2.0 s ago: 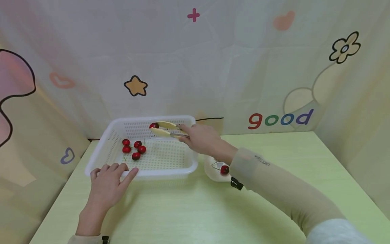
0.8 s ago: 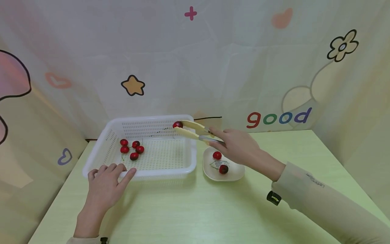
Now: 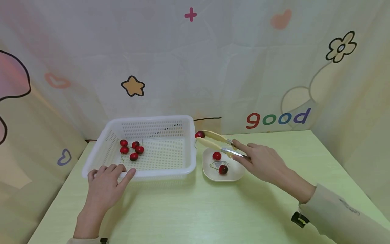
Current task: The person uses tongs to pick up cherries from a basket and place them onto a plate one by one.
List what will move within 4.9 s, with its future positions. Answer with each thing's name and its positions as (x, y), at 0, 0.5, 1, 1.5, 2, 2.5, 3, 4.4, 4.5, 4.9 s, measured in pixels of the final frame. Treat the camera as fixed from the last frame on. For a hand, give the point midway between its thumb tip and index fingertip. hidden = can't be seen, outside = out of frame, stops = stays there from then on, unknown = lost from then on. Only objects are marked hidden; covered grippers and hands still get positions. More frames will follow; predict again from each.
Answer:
yellow-tipped metal tongs: (224, 145) (232, 154) (232, 159) (232, 160) (230, 155) (227, 147) (217, 143) (176, 140) (173, 140) (161, 142)
red cherry: (200, 136) (208, 145) (209, 153) (213, 158) stops
right hand: (232, 148) (240, 156) (240, 160) (239, 160) (238, 156) (234, 149) (225, 145) (186, 140) (183, 140) (171, 143)

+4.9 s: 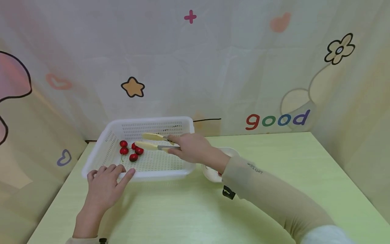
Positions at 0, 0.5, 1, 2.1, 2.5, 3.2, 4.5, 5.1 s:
yellow-tipped metal tongs: (161, 143) (151, 148) (151, 152) (151, 154) (151, 152) (157, 150) (180, 151) (192, 151)
red cherry: (133, 157) (133, 157) (133, 157) (134, 156) (133, 153) (137, 149) (155, 149) (165, 148)
right hand: (171, 144) (163, 151) (162, 153) (163, 155) (162, 153) (168, 150) (191, 151) (203, 154)

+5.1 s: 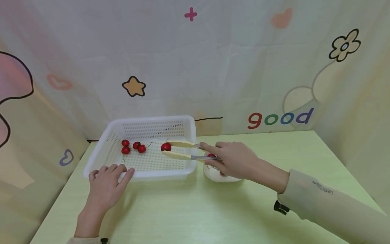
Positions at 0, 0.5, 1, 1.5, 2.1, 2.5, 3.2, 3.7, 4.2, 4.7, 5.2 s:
yellow-tipped metal tongs: (193, 151) (209, 155) (223, 159) (232, 166) (235, 173) (234, 171) (228, 157) (224, 148) (205, 144) (191, 143) (171, 142)
red cherry: (166, 148) (181, 149) (196, 150) (205, 157) (210, 169) (212, 173) stops
right hand: (205, 153) (219, 156) (233, 160) (241, 167) (243, 172) (243, 171) (236, 159) (232, 151) (216, 147) (201, 145) (182, 143)

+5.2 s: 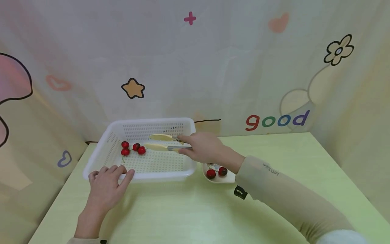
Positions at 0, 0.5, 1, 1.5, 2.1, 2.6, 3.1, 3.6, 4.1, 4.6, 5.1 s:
yellow-tipped metal tongs: (171, 143) (160, 143) (155, 148) (157, 149) (157, 148) (157, 148) (157, 146) (168, 142) (183, 142) (207, 145) (226, 153)
red cherry: (141, 150) (141, 150) (141, 150) (141, 150) (142, 148) (142, 147) (141, 145) (148, 140) (158, 138) (180, 139) (200, 144)
right hand: (181, 145) (171, 146) (167, 151) (169, 152) (169, 152) (168, 152) (168, 149) (178, 144) (193, 144) (216, 149) (235, 156)

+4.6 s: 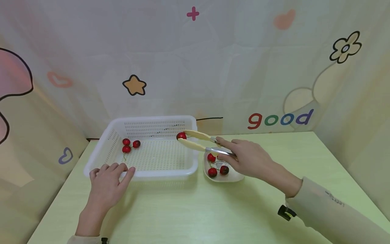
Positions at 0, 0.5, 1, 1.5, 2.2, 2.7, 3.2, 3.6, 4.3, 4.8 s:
yellow-tipped metal tongs: (208, 144) (228, 152) (237, 164) (237, 169) (237, 170) (237, 170) (235, 163) (233, 155) (227, 148) (214, 146)
red cherry: (182, 137) (202, 142) (211, 155) (213, 161) (213, 161) (216, 165) stops
right hand: (218, 148) (237, 156) (245, 166) (245, 171) (250, 171) (252, 173) (251, 168) (246, 163) (235, 162) (223, 158)

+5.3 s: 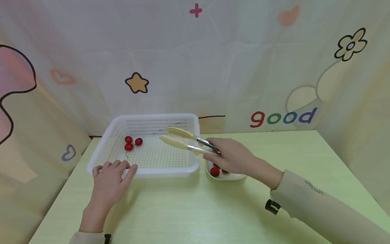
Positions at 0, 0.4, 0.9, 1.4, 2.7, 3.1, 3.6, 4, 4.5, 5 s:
yellow-tipped metal tongs: (191, 143) (173, 138) (162, 139) (155, 140) (152, 142) (153, 140) (158, 139) (169, 138) (189, 139) (212, 140)
dark red cherry: (139, 142) (139, 142) (139, 142) (139, 142) (138, 140) (137, 138) (139, 136) (147, 134) (164, 133) (187, 130)
right hand: (207, 152) (191, 144) (179, 145) (171, 147) (168, 149) (170, 148) (177, 147) (186, 144) (207, 149) (229, 152)

